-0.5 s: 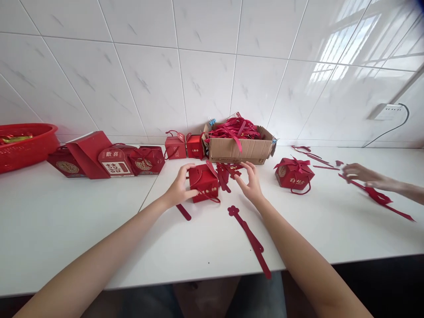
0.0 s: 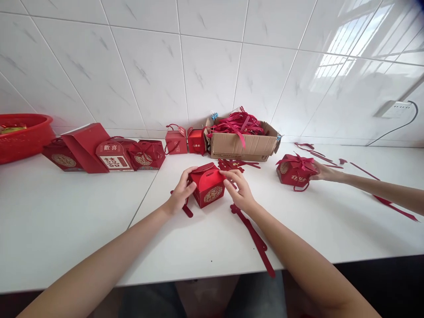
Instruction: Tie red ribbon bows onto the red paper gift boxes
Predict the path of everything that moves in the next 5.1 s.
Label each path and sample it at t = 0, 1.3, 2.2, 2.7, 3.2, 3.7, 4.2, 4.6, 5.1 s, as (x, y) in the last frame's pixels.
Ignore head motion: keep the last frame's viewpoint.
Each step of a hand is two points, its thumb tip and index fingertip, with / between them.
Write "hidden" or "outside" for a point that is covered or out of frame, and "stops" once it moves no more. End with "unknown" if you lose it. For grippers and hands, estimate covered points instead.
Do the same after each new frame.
small red paper gift box with cord handle: (207, 185) (203, 179) (201, 180) (200, 180) (201, 181) (199, 191) (198, 193) stops
red satin ribbon: (240, 137) hidden (215, 188) (218, 191) (223, 191) (218, 188) (212, 193) (209, 189) (209, 190)
left hand: (199, 181)/(198, 168) (206, 190)/(192, 168) (205, 190)/(191, 169) (206, 190)/(192, 169) (206, 191)/(192, 169) (185, 178)/(183, 174) stops

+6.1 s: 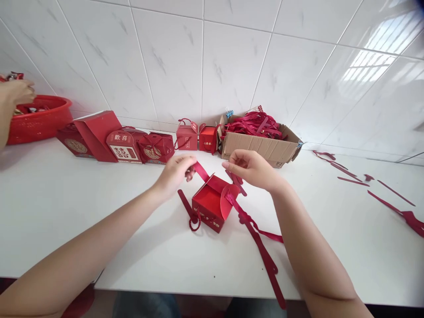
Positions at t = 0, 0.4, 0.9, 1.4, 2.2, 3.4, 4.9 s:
small red paper gift box with cord handle: (213, 204) (218, 202) (208, 196) (211, 198) stops
red satin ribbon: (232, 200) (204, 163) (189, 148) (191, 161) (199, 160) (207, 166) (218, 164)
left hand: (197, 158)/(192, 169) (163, 77)/(165, 91) (137, 66)/(150, 96) (118, 61)/(127, 98) (169, 69)/(174, 70) (230, 75)/(223, 78) (213, 147)/(217, 157)
right hand: (221, 166)/(233, 172) (233, 214)/(224, 178) (229, 214)/(219, 171) (241, 188)/(249, 195) (263, 125)/(245, 126) (243, 91)/(243, 98) (237, 120)/(243, 128)

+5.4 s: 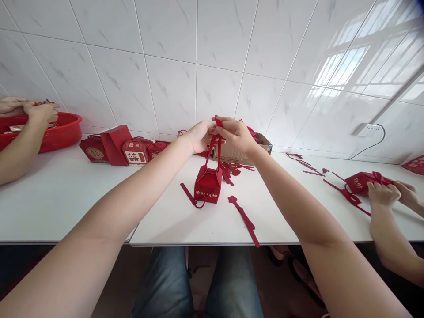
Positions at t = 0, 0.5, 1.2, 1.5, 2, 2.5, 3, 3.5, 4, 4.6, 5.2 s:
small red paper gift box with cord handle: (208, 185) (208, 185) (213, 186) (213, 185) (214, 185) (214, 185) (214, 185) (214, 185) (215, 189) (216, 194) (216, 194)
red satin ribbon: (214, 146) (212, 159) (214, 174) (214, 176) (215, 177) (215, 177) (215, 178) (214, 178) (218, 183) (220, 184) (223, 177)
left hand: (223, 126)/(219, 129) (187, 150)/(182, 158) (210, 176)/(211, 172) (210, 179)/(212, 176) (204, 172)/(201, 182) (206, 175)/(202, 183) (203, 175)/(198, 183) (202, 173)/(196, 182) (204, 176)/(197, 183) (205, 177)/(197, 182) (205, 179)/(200, 177)
right hand: (215, 128)/(214, 136) (246, 159)/(244, 168) (219, 181)/(219, 161) (214, 183)/(215, 167) (226, 173)/(229, 182) (224, 174)/(231, 183) (225, 174)/(235, 182) (225, 175)/(234, 182) (230, 177)/(240, 184) (235, 184)/(236, 188) (229, 177)/(222, 177)

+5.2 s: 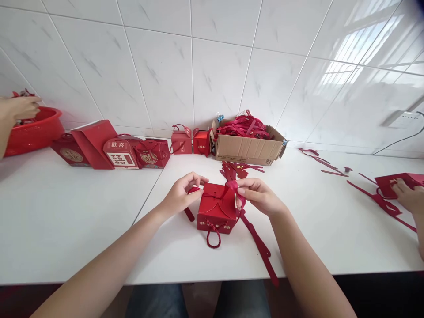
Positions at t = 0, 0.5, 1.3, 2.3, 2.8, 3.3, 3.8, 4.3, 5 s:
red satin ribbon: (229, 188) (232, 190) (231, 188) (222, 191) (226, 189) (223, 191) stops
left hand: (204, 191)/(197, 188) (239, 177)/(231, 180) (235, 172)/(235, 167) (216, 193)/(205, 197) (228, 175)/(220, 174) (221, 194)/(212, 196) (221, 199)/(218, 187) (217, 195)/(216, 189) (217, 189)/(215, 183)
right hand: (238, 190)/(228, 190) (238, 189)/(227, 181) (230, 184)/(230, 189) (226, 194)/(226, 196) (221, 190)/(225, 203) (221, 193)/(233, 186) (219, 195)/(224, 192) (219, 195)/(218, 196) (220, 191)/(217, 198)

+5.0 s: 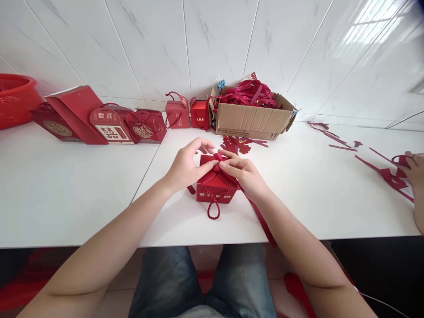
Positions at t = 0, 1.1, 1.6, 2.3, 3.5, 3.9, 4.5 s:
small red paper gift box with cord handle: (217, 181) (214, 185) (216, 184) (217, 188) (217, 189) stops
red satin ribbon: (218, 164) (215, 171) (217, 174) (216, 178) stops
left hand: (215, 162)/(213, 156) (213, 167)/(215, 169) (214, 168)/(219, 171) (209, 169)/(213, 174) (218, 171)/(215, 172) stops
right hand: (218, 163)/(215, 171) (230, 171)/(230, 170) (243, 164)/(240, 163) (237, 174)/(219, 180) (234, 177)/(221, 177) (241, 176)/(220, 181) (230, 185)/(219, 173)

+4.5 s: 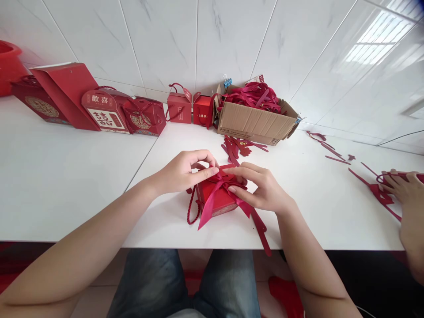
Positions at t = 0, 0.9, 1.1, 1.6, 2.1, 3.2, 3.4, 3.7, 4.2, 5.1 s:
left hand: (220, 171)/(215, 174) (217, 174)/(202, 177) (217, 173)/(201, 177) (210, 168)/(214, 171) (211, 181)/(206, 180) (223, 180)/(210, 185) (222, 177)/(206, 186) (222, 177)/(206, 186) (220, 174)/(204, 184) (216, 174)/(204, 183)
right hand: (233, 188)/(223, 174) (241, 188)/(220, 185) (240, 190)/(220, 189) (262, 162)/(241, 157) (238, 196)/(247, 191) (236, 179)/(238, 168) (239, 185)/(239, 174) (238, 171)/(236, 174) (233, 185)/(222, 185) (235, 189)/(218, 189)

